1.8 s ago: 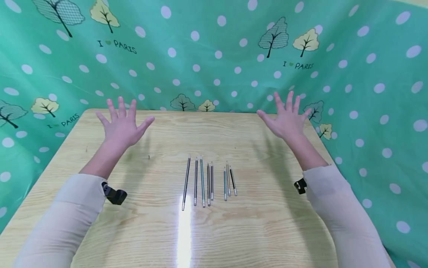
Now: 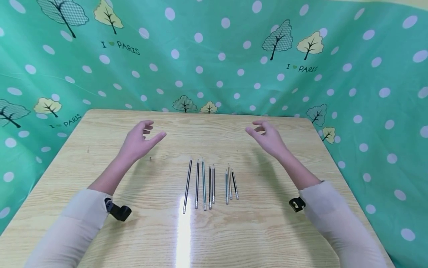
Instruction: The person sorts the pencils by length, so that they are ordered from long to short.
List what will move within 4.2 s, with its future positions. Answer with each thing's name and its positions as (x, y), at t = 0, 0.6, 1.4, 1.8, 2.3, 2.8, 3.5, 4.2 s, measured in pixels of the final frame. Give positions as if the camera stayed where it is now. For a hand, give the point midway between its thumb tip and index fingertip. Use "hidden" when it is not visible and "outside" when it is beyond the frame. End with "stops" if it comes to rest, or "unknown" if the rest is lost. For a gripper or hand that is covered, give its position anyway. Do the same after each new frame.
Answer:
left hand: (154, 127) (170, 144) (183, 162) (186, 166) (188, 171) (188, 172) (187, 174) (184, 173)
right hand: (248, 125) (233, 140) (212, 163) (206, 167) (201, 171) (201, 173) (199, 175) (199, 180)

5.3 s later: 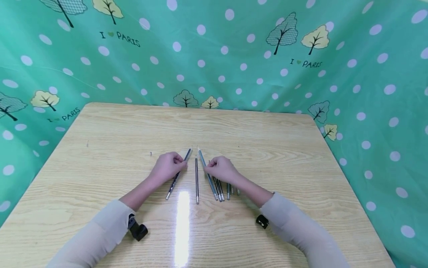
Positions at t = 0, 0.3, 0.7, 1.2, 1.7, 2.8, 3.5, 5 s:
long dark striped pencil: (179, 173) (179, 172) (182, 168) (186, 167) (189, 167) (193, 165) stops
long teal pencil: (208, 174) (208, 171) (208, 169) (208, 170) (206, 166) (203, 164) stops
left hand: (181, 165) (181, 161) (182, 155) (184, 153) (187, 152) (191, 152) stops
right hand: (203, 172) (204, 168) (204, 166) (203, 163) (201, 160) (199, 159) stops

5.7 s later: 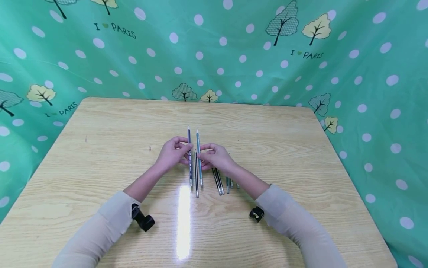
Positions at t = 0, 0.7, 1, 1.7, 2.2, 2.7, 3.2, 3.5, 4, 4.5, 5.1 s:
long dark striped pencil: (190, 157) (180, 147) (175, 142) (169, 131) (168, 132) (168, 135) stops
left hand: (188, 143) (177, 134) (172, 129) (165, 118) (164, 120) (166, 124) stops

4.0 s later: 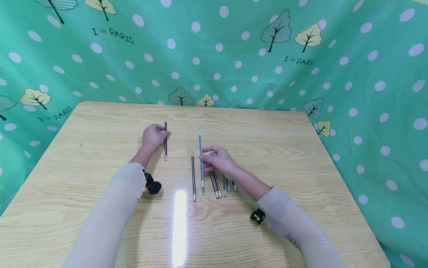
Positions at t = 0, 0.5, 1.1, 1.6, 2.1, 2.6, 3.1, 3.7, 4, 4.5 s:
long teal pencil: (201, 160) (202, 161) (199, 157) (194, 150) (186, 143) (183, 139) (180, 137) (179, 139) stops
right hand: (197, 155) (198, 156) (194, 152) (189, 146) (182, 138) (178, 134) (176, 132) (175, 133) stops

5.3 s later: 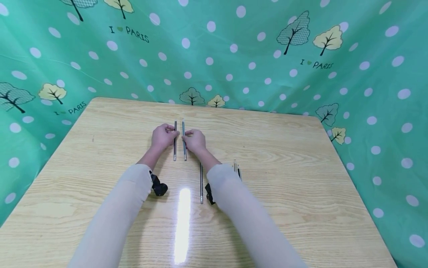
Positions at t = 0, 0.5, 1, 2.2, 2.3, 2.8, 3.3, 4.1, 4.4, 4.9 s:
left hand: (173, 130) (173, 131) (173, 131) (175, 130) (176, 130) (187, 138) (195, 152) (198, 168) (199, 170) (200, 171)
right hand: (180, 135) (180, 137) (181, 136) (198, 135) (199, 135) (205, 142) (212, 154) (215, 169) stops

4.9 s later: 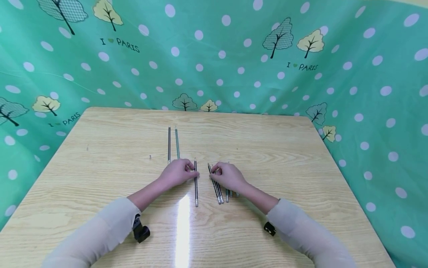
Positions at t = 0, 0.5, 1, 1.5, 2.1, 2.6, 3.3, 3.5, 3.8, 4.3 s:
medium dark striped pencil: (196, 183) (196, 183) (195, 182) (191, 182) (190, 181) (192, 181) (200, 174) (201, 172) (203, 171) (203, 168)
black striped pencil: (214, 184) (214, 184) (213, 184) (213, 185) (212, 184) (214, 181) (212, 176) (214, 175) (213, 173) (211, 171)
left hand: (193, 174) (194, 174) (193, 173) (192, 173) (191, 172) (192, 170) (198, 163) (199, 161) (200, 159) (200, 158)
right hand: (208, 175) (207, 175) (207, 176) (206, 179) (205, 179) (207, 176) (207, 168) (207, 165) (208, 163) (207, 161)

